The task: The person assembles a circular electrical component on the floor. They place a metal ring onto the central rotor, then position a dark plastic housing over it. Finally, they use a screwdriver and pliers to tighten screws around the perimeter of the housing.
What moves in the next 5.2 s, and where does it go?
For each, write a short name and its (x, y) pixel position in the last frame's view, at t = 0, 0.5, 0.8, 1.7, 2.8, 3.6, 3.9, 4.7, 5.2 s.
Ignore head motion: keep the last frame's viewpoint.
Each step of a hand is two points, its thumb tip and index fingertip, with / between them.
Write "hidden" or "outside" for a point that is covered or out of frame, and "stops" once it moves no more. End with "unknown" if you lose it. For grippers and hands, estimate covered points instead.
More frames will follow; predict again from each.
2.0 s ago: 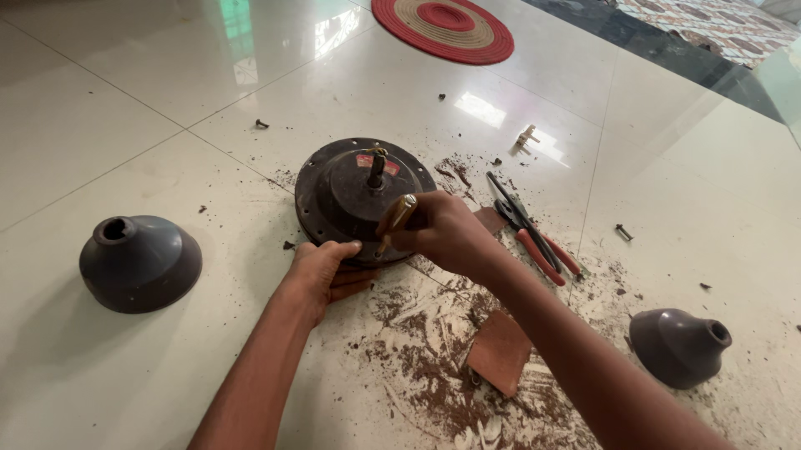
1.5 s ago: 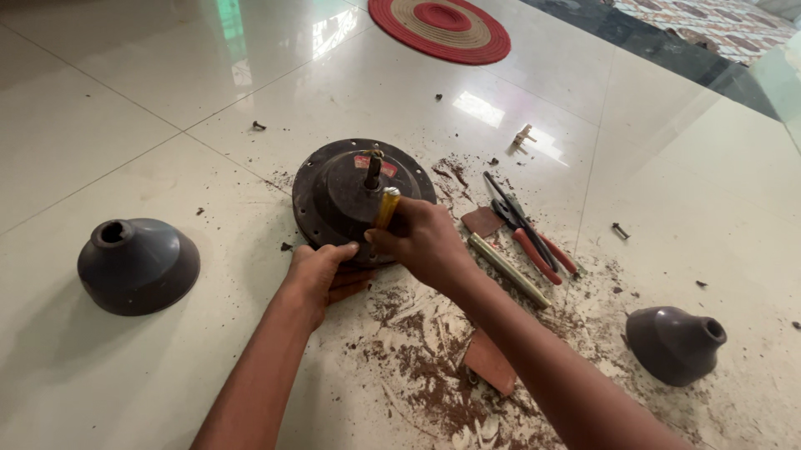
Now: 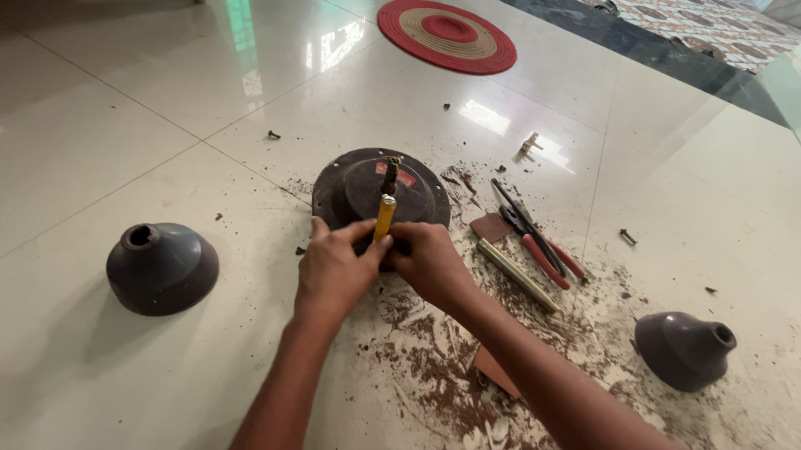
yellow-handled screwdriver: (383, 225) (379, 213) (369, 216) (341, 144) stops
red-handled pliers: (539, 245) (539, 245) (539, 245) (539, 245) (529, 239) (550, 273) (550, 278) (550, 210) (442, 188)
thin dark metal file: (527, 226) (527, 226) (527, 226) (527, 226) (518, 218) (529, 239) (533, 246) (490, 274) (455, 297)
left hand: (392, 240)/(370, 221) (376, 250)/(367, 245) (370, 259)/(359, 262) (343, 249)/(335, 258) (343, 248)/(321, 251) (357, 248)/(312, 252) (354, 244)/(321, 247) (349, 242)/(326, 245) (346, 244)/(314, 240)
right hand: (388, 252)/(379, 238) (446, 234)/(458, 219) (433, 207)/(445, 177) (429, 255)/(422, 266) (526, 251)/(554, 252) (552, 285)/(565, 307) (557, 328)/(596, 296) (557, 232)/(535, 233) (448, 211)/(459, 233)

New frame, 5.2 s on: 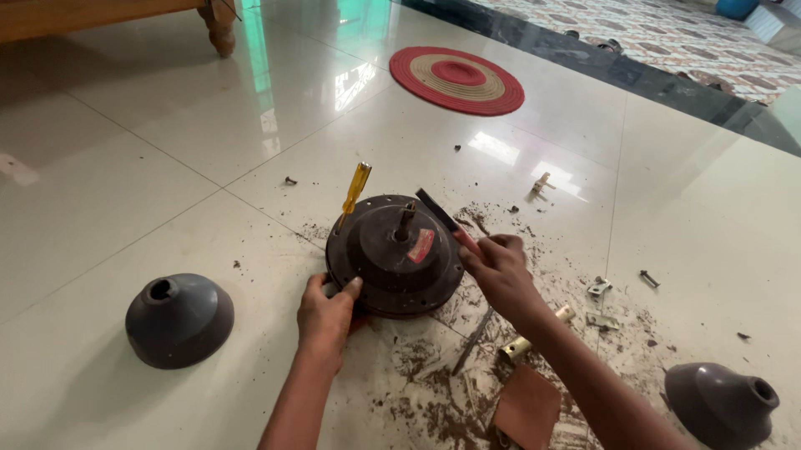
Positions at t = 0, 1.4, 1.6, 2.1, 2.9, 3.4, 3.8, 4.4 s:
red-handled pliers: (456, 230) (471, 238) (468, 254) (468, 253) (463, 244) (462, 245) (462, 245) (478, 276)
left hand: (359, 284)/(327, 279) (353, 279)/(326, 293) (355, 282)/(335, 293) (354, 281)/(342, 293) (367, 247)/(313, 222) (428, 271)/(378, 212) (426, 268)/(382, 220) (420, 277)/(376, 220)
right hand: (461, 249)/(473, 271) (484, 231)/(476, 253) (478, 243)/(475, 271) (479, 241)/(477, 269) (464, 247)/(470, 274) (461, 254)/(472, 275) (463, 254)/(471, 271) (453, 285)/(460, 287)

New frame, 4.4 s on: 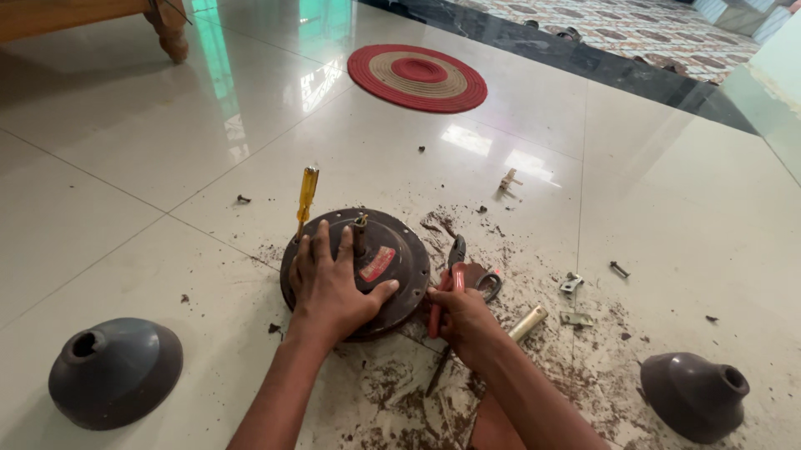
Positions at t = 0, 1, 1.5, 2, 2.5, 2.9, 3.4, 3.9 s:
red-handled pliers: (452, 279) (447, 285) (444, 285) (457, 269) (426, 251) (425, 256) (405, 201) (391, 231)
right hand: (429, 289)/(436, 290) (432, 297)/(435, 295) (429, 297)/(428, 302) (445, 279)/(442, 286) (423, 244)/(423, 268) (430, 243)/(420, 254) (412, 193)/(405, 203) (388, 213)/(390, 219)

